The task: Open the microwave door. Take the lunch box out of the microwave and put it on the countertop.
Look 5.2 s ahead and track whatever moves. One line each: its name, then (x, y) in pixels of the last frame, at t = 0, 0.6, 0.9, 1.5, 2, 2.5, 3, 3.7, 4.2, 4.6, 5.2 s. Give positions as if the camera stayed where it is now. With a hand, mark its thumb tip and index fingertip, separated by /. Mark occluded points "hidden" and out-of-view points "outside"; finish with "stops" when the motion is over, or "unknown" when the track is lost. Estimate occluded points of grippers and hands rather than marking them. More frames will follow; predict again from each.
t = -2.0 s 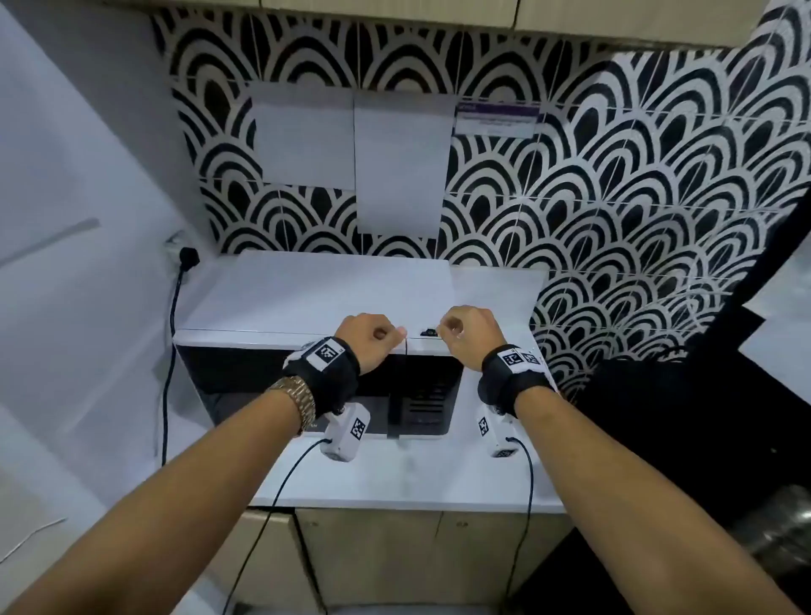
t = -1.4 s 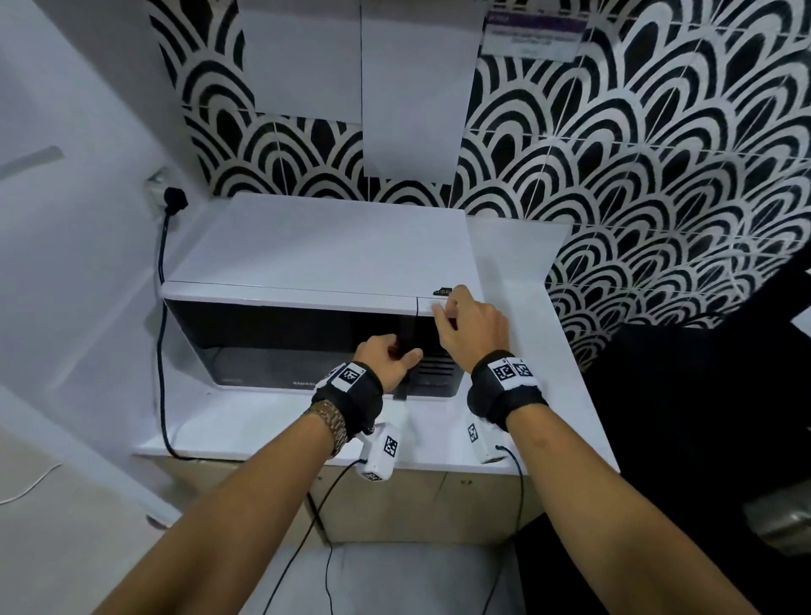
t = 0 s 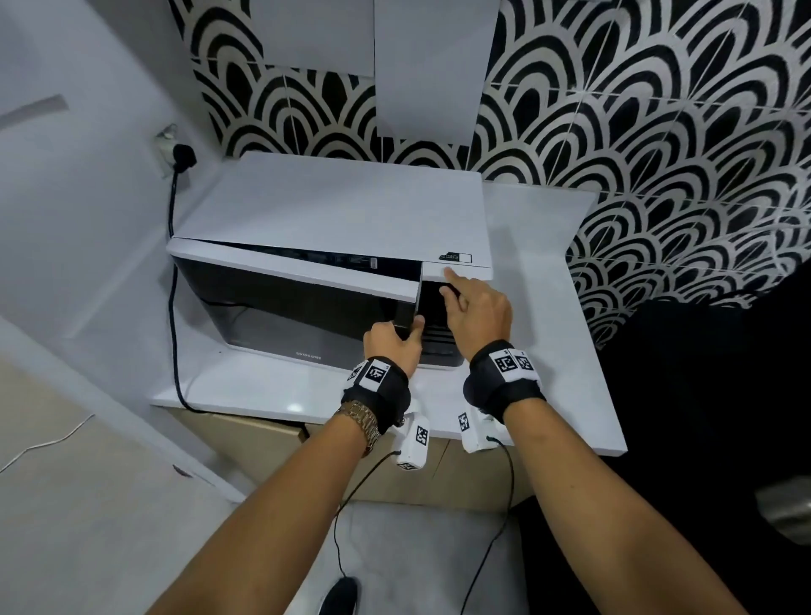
microwave door: (307, 311) (273, 343) (238, 367) (155, 388) (138, 384) (113, 392) stops
green and yellow lunch box: hidden (321, 281) (321, 281) (321, 281) (321, 281) (321, 281) (321, 281) (321, 281) (323, 283) (327, 294) (314, 318)
left hand: (421, 314)/(412, 349) (372, 402)/(363, 421) (314, 465)/(284, 484) (167, 537)/(96, 508) (73, 553)/outside (226, 506)/(221, 494) (295, 362)/(290, 348) (306, 288)/(303, 300) (301, 284)/(302, 286) (313, 294)/(302, 297) (290, 291)/(267, 288)
right hand: (445, 288)/(445, 272) (372, 370)/(367, 355) (304, 438)/(288, 423) (160, 503)/(106, 474) (142, 504)/(95, 473) (241, 467)/(225, 426) (317, 379)/(325, 349) (354, 288)/(359, 291) (340, 305)/(359, 280) (355, 300)/(365, 298) (375, 330)/(368, 323)

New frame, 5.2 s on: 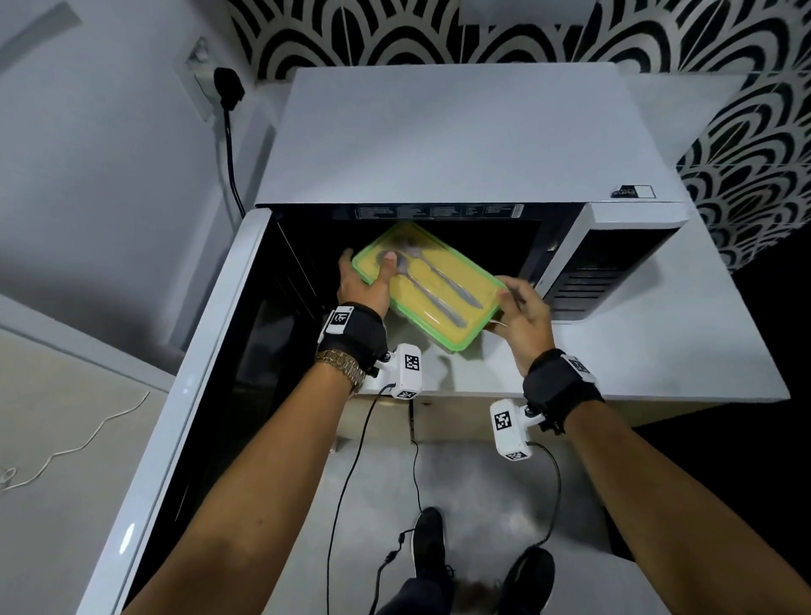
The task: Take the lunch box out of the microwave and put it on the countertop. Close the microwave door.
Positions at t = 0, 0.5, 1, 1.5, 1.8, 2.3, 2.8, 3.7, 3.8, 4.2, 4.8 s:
green and yellow lunch box: (430, 285) (478, 340) (592, 371) (698, 346) (705, 330) (689, 312) (659, 246) (648, 232) (649, 233) (652, 240) (652, 240)
left hand: (391, 254)/(354, 251) (444, 328)/(422, 316) (557, 372)/(531, 381) (679, 359)/(616, 358) (689, 346)/(627, 334) (670, 365)/(671, 312) (665, 299)/(646, 242) (664, 285)/(637, 226) (667, 286)/(638, 225) (687, 324)/(661, 259) (560, 412)/(532, 383)
right hand: (502, 291)/(491, 284) (542, 335)/(529, 324) (640, 358)/(642, 356) (719, 366)/(740, 322) (727, 348)/(749, 307) (705, 356)/(706, 317) (682, 285)/(678, 253) (678, 271)/(674, 230) (677, 273)/(680, 228) (683, 312)/(686, 269) (579, 397)/(557, 375)

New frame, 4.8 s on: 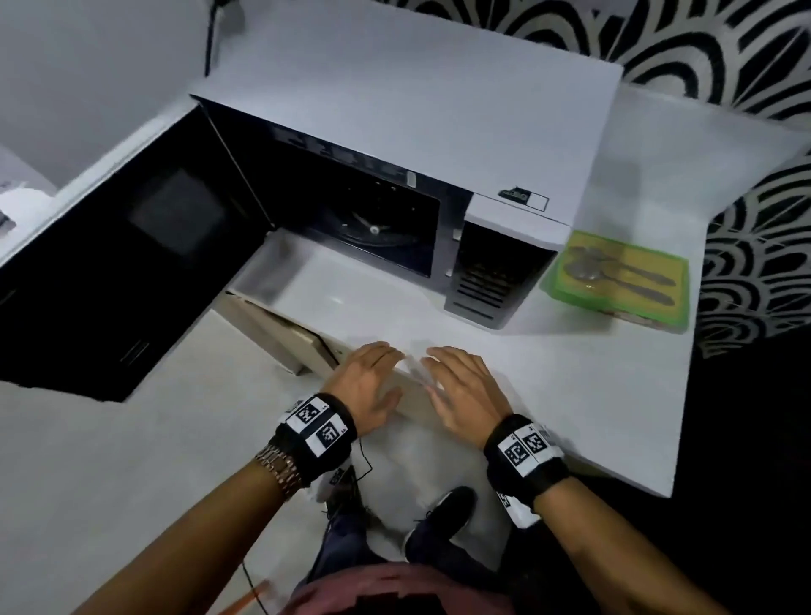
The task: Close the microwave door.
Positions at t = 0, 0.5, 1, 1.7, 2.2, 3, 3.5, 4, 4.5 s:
microwave door: (133, 260) (133, 260) (151, 259) (229, 266) (283, 231) (328, 214) (331, 216) (335, 212) (337, 212)
left hand: (400, 392)/(400, 361) (94, 337)/(92, 330) outside (198, 367)/(197, 352) (369, 322)/(373, 297) (452, 251)/(463, 194) (425, 245)/(454, 160) (440, 225)/(461, 142) (446, 209)/(456, 148)
right hand: (432, 389)/(425, 362) (266, 335)/(267, 337) (242, 347)/(253, 352) (343, 353)/(349, 358) (400, 355)/(405, 352) (405, 309)/(427, 313) (398, 277)/(403, 301) (412, 270)/(415, 288) (420, 257)/(422, 274)

